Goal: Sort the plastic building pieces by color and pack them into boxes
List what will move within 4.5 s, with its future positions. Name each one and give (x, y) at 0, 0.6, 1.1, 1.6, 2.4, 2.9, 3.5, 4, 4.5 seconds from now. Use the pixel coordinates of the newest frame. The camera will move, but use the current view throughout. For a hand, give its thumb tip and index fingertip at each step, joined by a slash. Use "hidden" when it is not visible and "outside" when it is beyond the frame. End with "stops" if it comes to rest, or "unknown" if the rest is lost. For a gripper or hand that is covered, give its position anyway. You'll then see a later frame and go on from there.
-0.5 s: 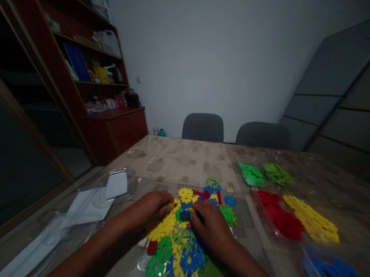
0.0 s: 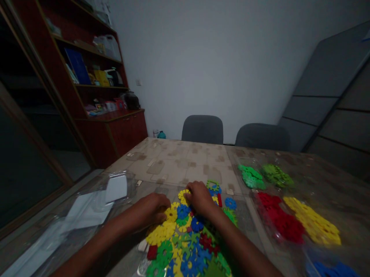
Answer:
bunch of yellow snowflake pieces: (184, 197) (191, 205) (191, 210) (191, 213) (192, 222) (260, 194) (302, 202) hidden hidden
left hand: (163, 218)/(166, 217) (168, 214)/(166, 213) (179, 219)/(177, 218) (179, 220)/(175, 216) (189, 228)/(180, 220) (188, 219)/(184, 221) (185, 213)/(181, 217) (176, 217)/(184, 206) (179, 223)/(186, 218)
right hand: (183, 193)/(185, 191) (197, 210)/(196, 210) (197, 212)/(196, 215) (200, 213)/(199, 214) (197, 221)/(198, 212) (267, 191)/(267, 188) (335, 197)/(327, 197) (248, 221)/(233, 212) unknown

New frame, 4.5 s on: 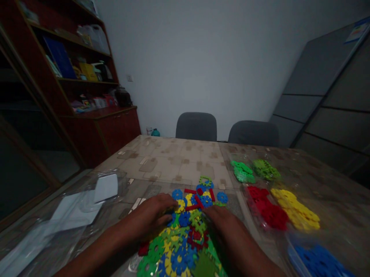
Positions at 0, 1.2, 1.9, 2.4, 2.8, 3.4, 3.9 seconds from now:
bunch of blue snowflake pieces: hidden hidden (174, 205) (179, 210) (181, 217) (180, 223) (188, 229)
left hand: (171, 219)/(178, 214) (184, 226)/(190, 221) (171, 208)/(167, 211) (173, 213)/(169, 217) (174, 217)/(172, 220) (173, 220)/(166, 224) (180, 227)/(177, 233)

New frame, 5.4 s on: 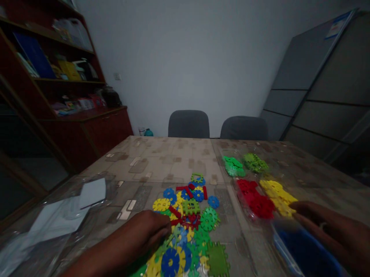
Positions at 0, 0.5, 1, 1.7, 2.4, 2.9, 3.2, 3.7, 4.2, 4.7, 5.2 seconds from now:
bunch of blue snowflake pieces: hidden hidden (203, 202) (201, 199) (172, 202) (170, 202) (201, 212) (199, 244) (253, 196) hidden hidden
left hand: (170, 232)/(163, 246) (158, 222)/(169, 207) (166, 208)/(173, 203) (167, 208)/(165, 200) (154, 191)/(160, 190) (159, 196)/(164, 196) (165, 207)/(171, 207) (165, 208)/(171, 209) (166, 208)/(172, 210) (167, 208)/(172, 207) (171, 212)/(174, 201)
right hand: (291, 219)/(284, 214) (183, 269)/(176, 248) (204, 206)/(199, 201) (202, 201)/(201, 196) (174, 205)/(170, 199) (175, 206)/(171, 202) (201, 210)/(198, 210) (203, 255)/(191, 238) (250, 201)/(243, 195) (326, 223)/(313, 219) (225, 231)/(215, 229)

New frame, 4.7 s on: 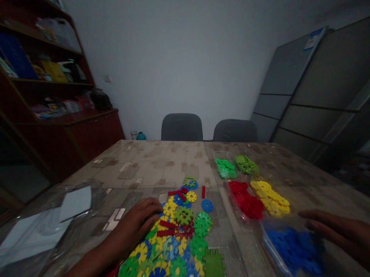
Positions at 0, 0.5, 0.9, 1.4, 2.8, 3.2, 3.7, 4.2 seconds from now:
bunch of blue snowflake pieces: hidden hidden hidden hidden outside (163, 236) (175, 235) (173, 245)
left hand: (158, 214)/(164, 213) (162, 219)/(166, 207) (162, 217)/(167, 205) (158, 223)/(159, 212) outside (160, 240)/(161, 239) (166, 246)/(163, 245) (168, 264)/(166, 250)
right hand: (310, 220)/(299, 217) (217, 234)/(207, 233) (207, 209)/(203, 202) (207, 211)/(208, 206) unknown

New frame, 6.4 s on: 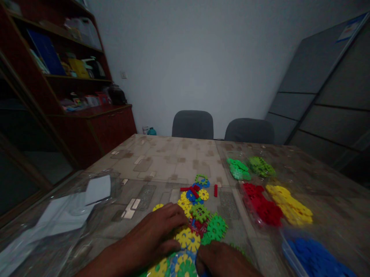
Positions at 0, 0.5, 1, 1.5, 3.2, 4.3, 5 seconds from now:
blue snowflake piece: hidden hidden hidden hidden hidden (180, 230) (294, 213)
left hand: (184, 248)/(191, 233) (186, 252)/(186, 244) (170, 211)/(176, 209) (171, 215)/(178, 210) (176, 224)/(190, 212) (183, 228)/(177, 234) (161, 235)/(174, 225)
right hand: (207, 272)/(199, 273) (205, 186)/(202, 188) (195, 199)/(199, 207) (186, 201)/(186, 195) unknown

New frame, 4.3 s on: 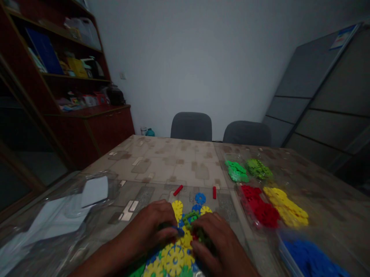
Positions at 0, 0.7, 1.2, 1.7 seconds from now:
blue snowflake piece: (179, 232) (291, 215) hidden hidden
olive green square piece: hidden (239, 266) (239, 266) (229, 264)
left hand: (182, 231)/(176, 236) (159, 238)/(173, 228) (172, 254)/(184, 241) (176, 243)/(184, 235)
right hand: (195, 244)/(191, 233) (300, 218)/(291, 211) unknown

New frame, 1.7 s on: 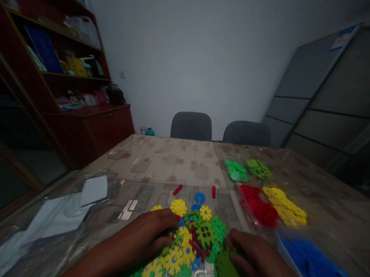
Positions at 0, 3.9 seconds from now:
olive green square piece: (227, 262) (202, 267)
right hand: (231, 251)/(228, 256) outside/(193, 246)

